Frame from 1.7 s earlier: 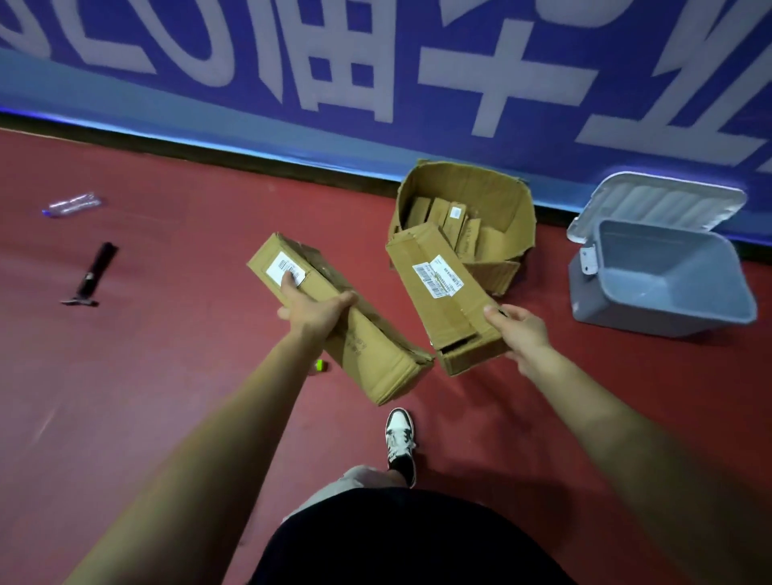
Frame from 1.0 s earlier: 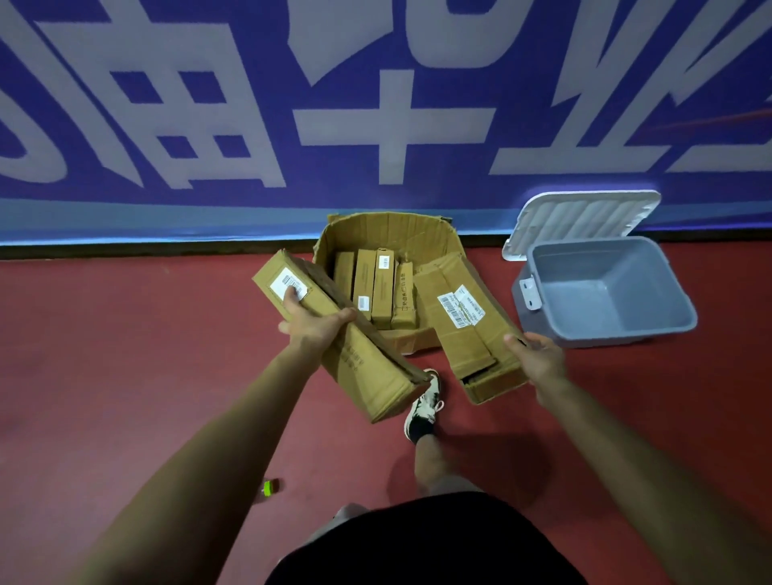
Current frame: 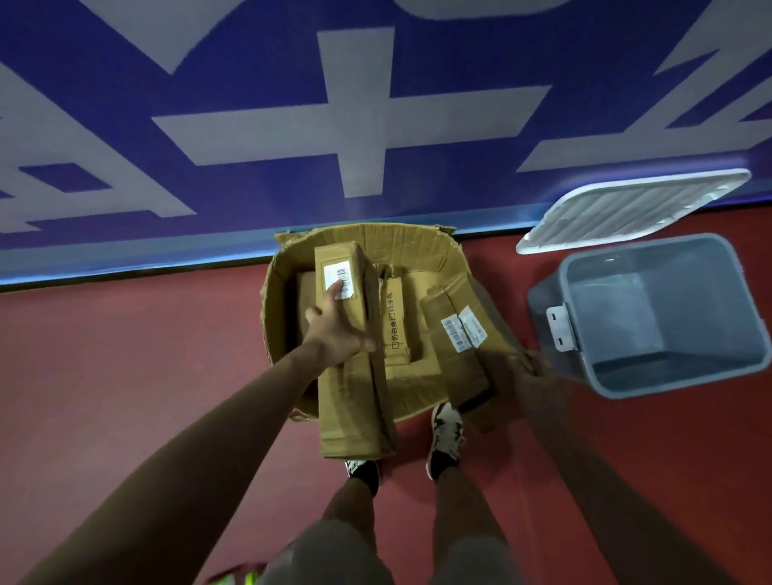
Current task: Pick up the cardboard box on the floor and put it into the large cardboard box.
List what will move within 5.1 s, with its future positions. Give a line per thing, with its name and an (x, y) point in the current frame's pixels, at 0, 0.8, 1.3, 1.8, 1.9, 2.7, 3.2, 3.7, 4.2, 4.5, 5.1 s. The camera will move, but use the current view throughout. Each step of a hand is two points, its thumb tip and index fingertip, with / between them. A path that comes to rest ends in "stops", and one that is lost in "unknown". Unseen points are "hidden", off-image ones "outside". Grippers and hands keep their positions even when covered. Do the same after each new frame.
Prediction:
long cardboard box with small barcode label: (351, 352) (412, 316) stops
worn cardboard box with shipping label: (475, 350) (447, 302) (438, 312) stops
left hand: (377, 344)/(340, 278) (431, 311)/(408, 276) (416, 318)/(411, 288) (414, 317)/(402, 286) (414, 318)/(403, 286) (416, 331)/(416, 296) (402, 316)/(408, 300) (394, 327)/(393, 320) (430, 396)/(421, 383) (414, 537)/(413, 509) outside
right hand: (504, 358)/(515, 356) (441, 334)/(459, 314) (432, 326)/(434, 310) (431, 309)/(444, 289) (429, 310)/(443, 290) (428, 284)/(434, 265) (439, 305)/(439, 314) (453, 322)/(447, 326) (511, 363)/(511, 368) (504, 457)/(515, 462) outside

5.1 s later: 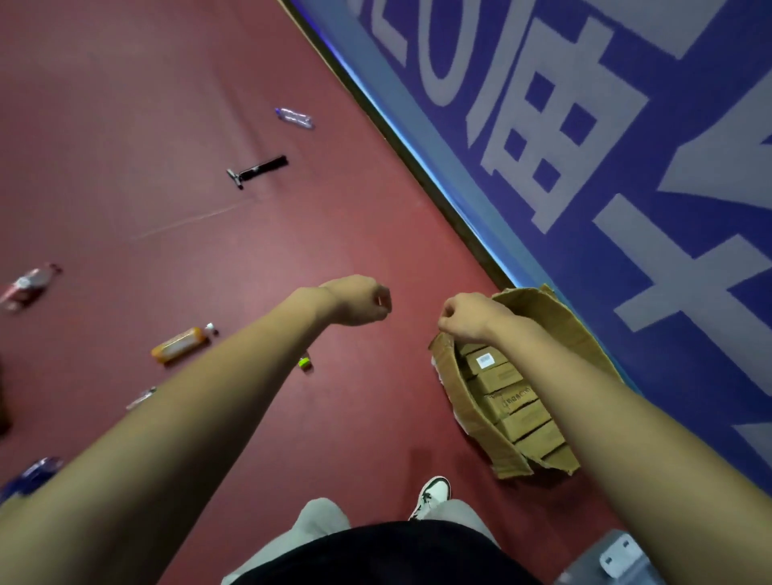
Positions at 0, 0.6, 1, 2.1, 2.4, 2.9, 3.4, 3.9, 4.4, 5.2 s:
left hand: (383, 309)/(389, 308) (11, 376)/(39, 370) outside outside outside outside outside outside outside outside
right hand: (438, 319)/(439, 325) (123, 347)/(140, 348) outside outside outside outside outside outside outside outside

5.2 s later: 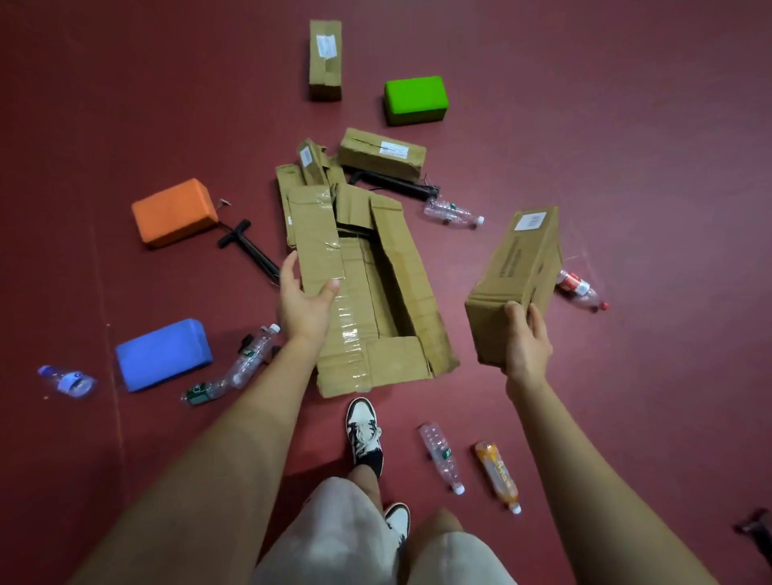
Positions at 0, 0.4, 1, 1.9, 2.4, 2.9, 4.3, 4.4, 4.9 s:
cardboard box with loose open flaps: (365, 289) (445, 381) outside outside outside outside outside outside outside
taped cardboard box with small barcode label: (516, 285) (628, 412) outside outside hidden hidden outside outside outside
left hand: (340, 284)/(301, 254) (406, 355)/(369, 320) (546, 515)/(527, 445) outside outside outside outside outside outside
right hand: (508, 307)/(525, 302) (622, 446)/(627, 425) outside outside unknown

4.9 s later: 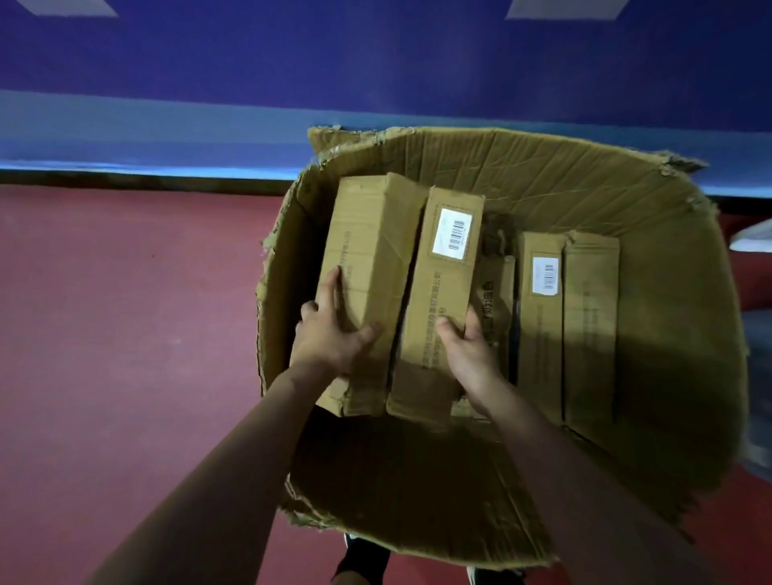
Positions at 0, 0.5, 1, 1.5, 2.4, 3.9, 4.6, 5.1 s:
cardboard box with loose open flaps: (365, 293) (336, 295) (338, 288) (332, 287) (332, 287) hidden hidden hidden
taped cardboard box with small barcode label: (437, 304) (387, 286) (387, 279) (401, 285) (401, 285) (401, 285) hidden hidden
left hand: (377, 321)/(335, 263) (359, 334)/(325, 276) (342, 329)/(329, 273) (333, 322)/(332, 293) unknown
right hand: (442, 314)/(462, 296) (405, 307)/(426, 278) (406, 301)/(437, 259) (432, 318)/(453, 298) unknown

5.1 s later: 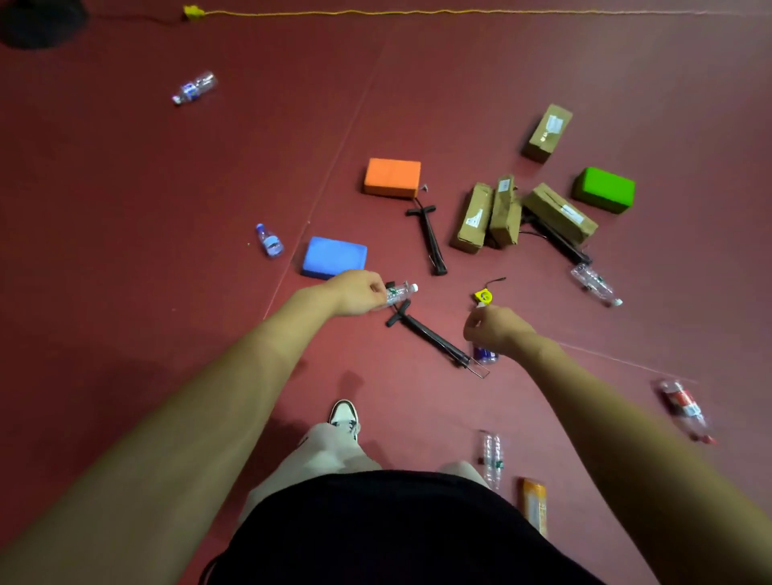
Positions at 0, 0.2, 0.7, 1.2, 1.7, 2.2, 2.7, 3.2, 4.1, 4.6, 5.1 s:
cardboard box with split seam and shipping label: (548, 133) (548, 133) (548, 133) (548, 133) (548, 133) (548, 133) (548, 133) (548, 133) (550, 132) (570, 115) (635, 33)
cardboard box with two white labels: (560, 213) (560, 213) (560, 213) (560, 213) (560, 213) (560, 213) (560, 213) (560, 213) (561, 214) (572, 169) (604, 70)
left hand: (381, 297)/(383, 300) (382, 237)/(387, 246) (460, 151)/(459, 161) (512, 111)/(512, 120) (525, 9)/(524, 21) outside outside (592, 72)/(591, 78) (546, 137)/(541, 123) (562, 111)/(566, 102) (635, 11)/(640, 19)
right hand: (473, 330)/(469, 333) (472, 292)/(471, 297) (531, 212)/(526, 219) (571, 172)/(566, 176) (571, 83)/(565, 86) (599, 51)/(594, 51) (630, 49)/(621, 54) (576, 117)/(576, 131) (544, 189)/(552, 205) (563, 147)/(568, 165) (623, 33)/(600, 71)

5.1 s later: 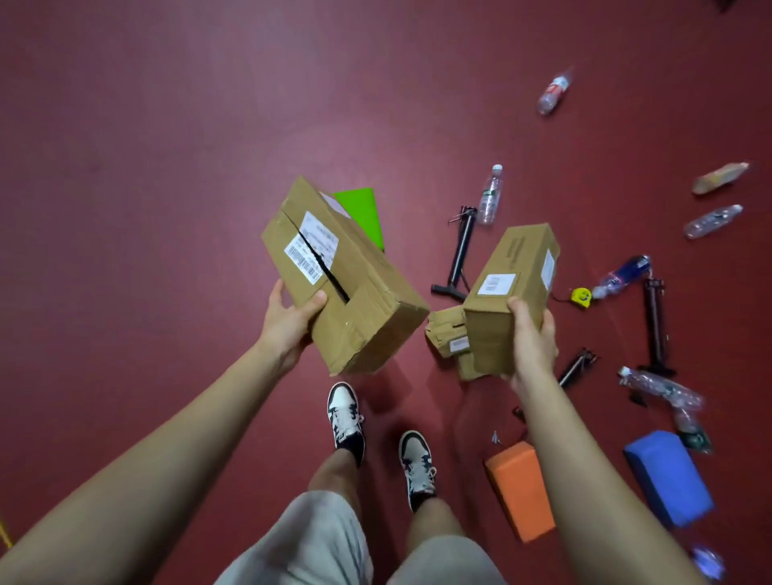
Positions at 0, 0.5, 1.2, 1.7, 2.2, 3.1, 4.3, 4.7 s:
cardboard box with split seam and shipping label: (343, 277) (529, 280) outside outside outside outside outside outside
cardboard box with two white labels: (511, 297) (729, 390) outside outside outside outside outside outside
left hand: (328, 297)/(287, 280) (510, 290)/(486, 262) outside outside outside outside outside outside
right hand: (512, 297)/(538, 303) outside/(755, 421) outside outside outside outside outside outside

